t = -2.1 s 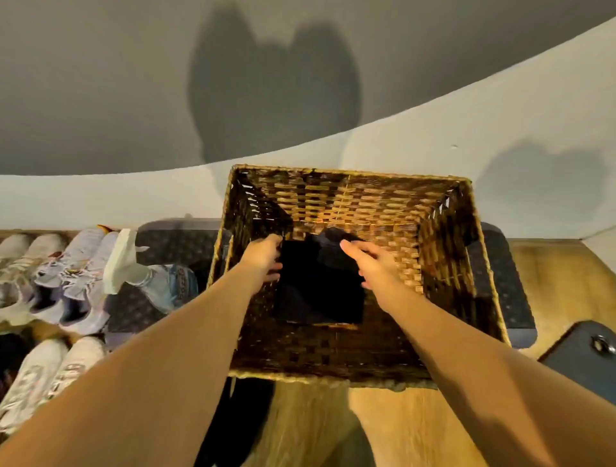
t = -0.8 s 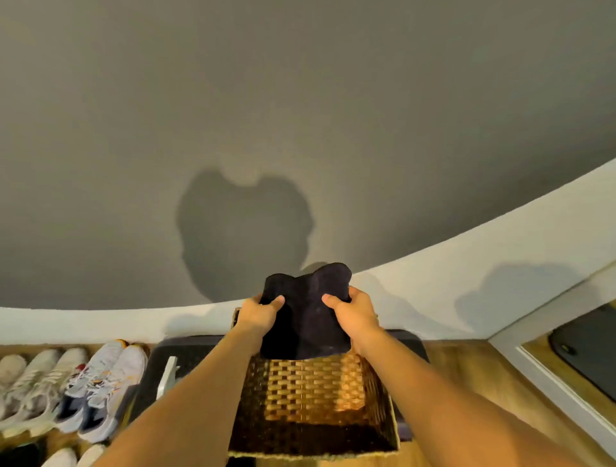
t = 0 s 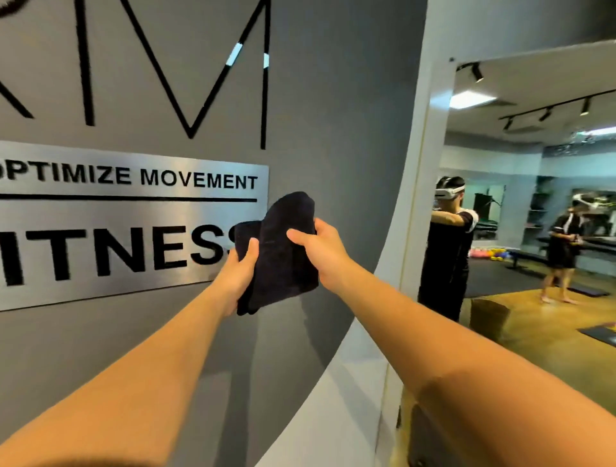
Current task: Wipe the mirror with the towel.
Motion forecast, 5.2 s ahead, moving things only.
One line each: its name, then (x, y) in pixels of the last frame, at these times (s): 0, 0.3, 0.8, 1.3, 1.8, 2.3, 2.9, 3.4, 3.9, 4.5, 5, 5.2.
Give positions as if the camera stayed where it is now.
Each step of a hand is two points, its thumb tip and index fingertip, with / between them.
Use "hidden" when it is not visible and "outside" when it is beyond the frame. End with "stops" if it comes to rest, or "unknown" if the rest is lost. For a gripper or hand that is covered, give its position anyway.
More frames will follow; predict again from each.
black folded towel: (276, 255) (412, 237) outside (599, 208) (523, 170) (508, 145) (478, 85) (475, 93) (474, 91) (520, 81) (596, 75) outside
left hand: (260, 231)/(261, 240) (380, 211)/(368, 212) (584, 197)/(558, 192) (571, 176)/(550, 169) (509, 146)/(496, 141) (493, 125)/(481, 127) (465, 70)/(456, 72) (470, 83)/(472, 73) (466, 91)/(466, 72) (515, 84)/(517, 62) (591, 76)/(596, 54) outside
right hand: (295, 233)/(295, 223) (436, 215)/(435, 205) outside outside (545, 166)/(551, 153) (526, 142)/(538, 126) (491, 84)/(512, 49) (466, 94)/(471, 75) (469, 89)/(475, 72) (518, 81)/(525, 63) (597, 75)/(607, 53) outside

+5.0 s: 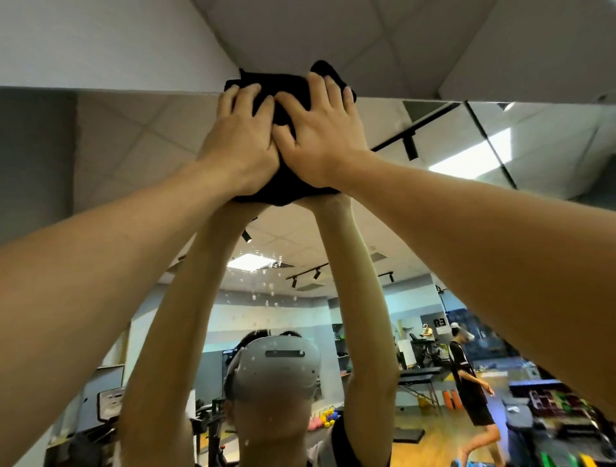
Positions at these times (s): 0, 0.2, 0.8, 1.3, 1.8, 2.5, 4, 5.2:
black folded towel: (285, 135) (329, 136) (446, 141) (466, 162) (471, 183) (384, 180) (103, 181) outside
left hand: (274, 129)/(269, 94) (324, 130)/(315, 97) (442, 137)/(428, 106) (459, 162)/(442, 132) (459, 185)/(438, 150) (368, 186)/(349, 151) (57, 191)/(68, 147) outside
right hand: (281, 122)/(284, 94) (332, 124)/(329, 97) (450, 134)/(439, 107) (467, 159)/(455, 131) (470, 183)/(455, 147) (377, 182)/(371, 143) (66, 179)/(90, 136) outside

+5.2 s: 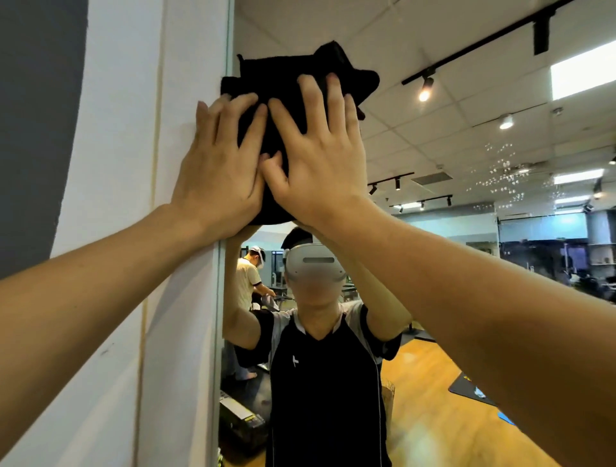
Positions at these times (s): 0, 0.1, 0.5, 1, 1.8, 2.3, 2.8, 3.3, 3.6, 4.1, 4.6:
black folded towel: (291, 135) (298, 137) (396, 133) (494, 133) outside outside outside outside (588, 201) (445, 202) (395, 201)
left hand: (270, 151)/(259, 106) (281, 153)/(268, 107) (393, 146)/(367, 101) (501, 142)/(468, 101) outside outside outside outside (548, 219)/(532, 173) (406, 218)/(396, 172) (350, 225)/(347, 173)
right hand: (276, 150)/(284, 101) (286, 154)/(294, 103) (388, 148)/(394, 94) (498, 146)/(501, 93) outside outside outside outside (561, 223)/(568, 164) (423, 221)/(431, 161) (370, 226)/(377, 167)

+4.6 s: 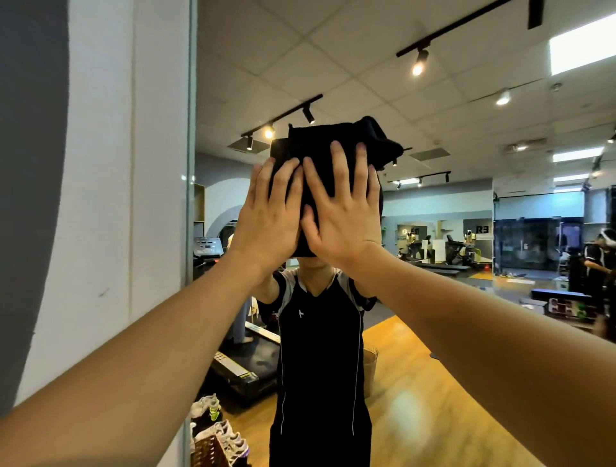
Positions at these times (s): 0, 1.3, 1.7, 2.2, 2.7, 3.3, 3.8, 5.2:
black folded towel: (327, 186) (248, 241) (284, 248) (413, 246) (543, 255) outside outside (411, 320)
left hand: (292, 204)/(289, 162) (227, 258)/(218, 221) (271, 268)/(263, 226) (410, 265)/(397, 229) (536, 270)/(522, 235) outside/(599, 233) (598, 320)/(594, 285) (372, 341)/(372, 303)
right hand: (307, 205)/(313, 158) (236, 263)/(240, 219) (282, 265)/(283, 224) (419, 263)/(420, 223) (542, 269)/(540, 231) (612, 265)/(608, 228) (610, 323)/(610, 282) (383, 345)/(392, 300)

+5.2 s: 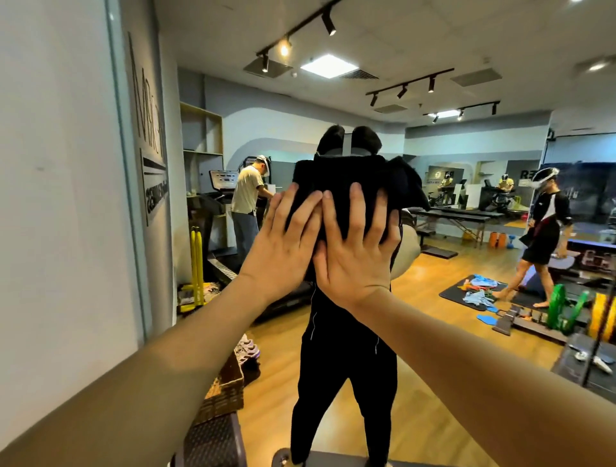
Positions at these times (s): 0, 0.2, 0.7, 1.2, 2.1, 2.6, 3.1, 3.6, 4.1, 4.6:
black folded towel: (350, 214) (305, 211) (209, 202) (186, 204) (217, 277) (351, 280) (526, 296) (552, 332) (521, 375) (391, 363)
left hand: (307, 232)/(310, 193) (266, 227)/(267, 189) (175, 219)/(174, 183) (160, 225)/(152, 190) (208, 303)/(191, 270) (330, 302)/(334, 272) (488, 316)/(503, 286) (513, 358)/(528, 330) (478, 387)/(494, 366) (346, 380)/(355, 354)
right hand: (320, 238)/(332, 192) (278, 232)/(288, 187) (185, 226)/(193, 182) (163, 231)/(173, 191) (218, 302)/(209, 274) (358, 306)/(352, 277) (532, 323)/(524, 289) (544, 364)/(551, 332) (498, 398)/(507, 364) (365, 389)/(368, 353)

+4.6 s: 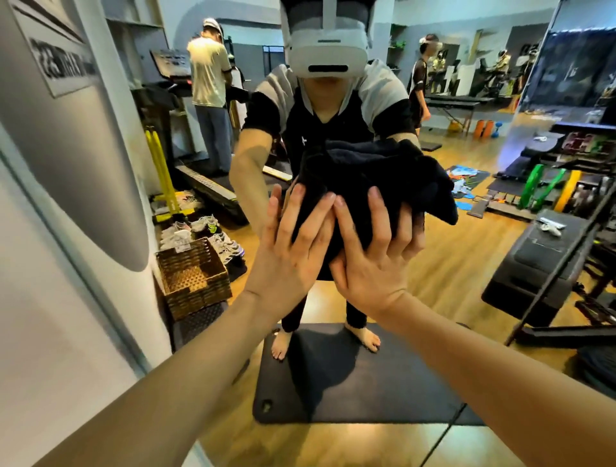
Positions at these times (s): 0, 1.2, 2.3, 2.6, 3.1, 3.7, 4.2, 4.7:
black folded towel: (364, 204) (108, 213) (120, 258) (146, 272) (258, 262) (455, 251) (505, 259) (494, 317)
left hand: (309, 232)/(317, 196) (73, 247)/(60, 215) (135, 298)/(103, 258) (160, 308)/(121, 271) (261, 297)/(234, 259) (436, 287)/(437, 246) (477, 292)/(486, 249) (456, 341)/(474, 309)
right hand: (331, 239)/(335, 195) (96, 257)/(78, 214) (138, 298)/(109, 266) (162, 302)/(135, 268) (269, 289)/(253, 258) (449, 271)/(459, 241) (494, 274)/(508, 243) (480, 331)/(489, 306)

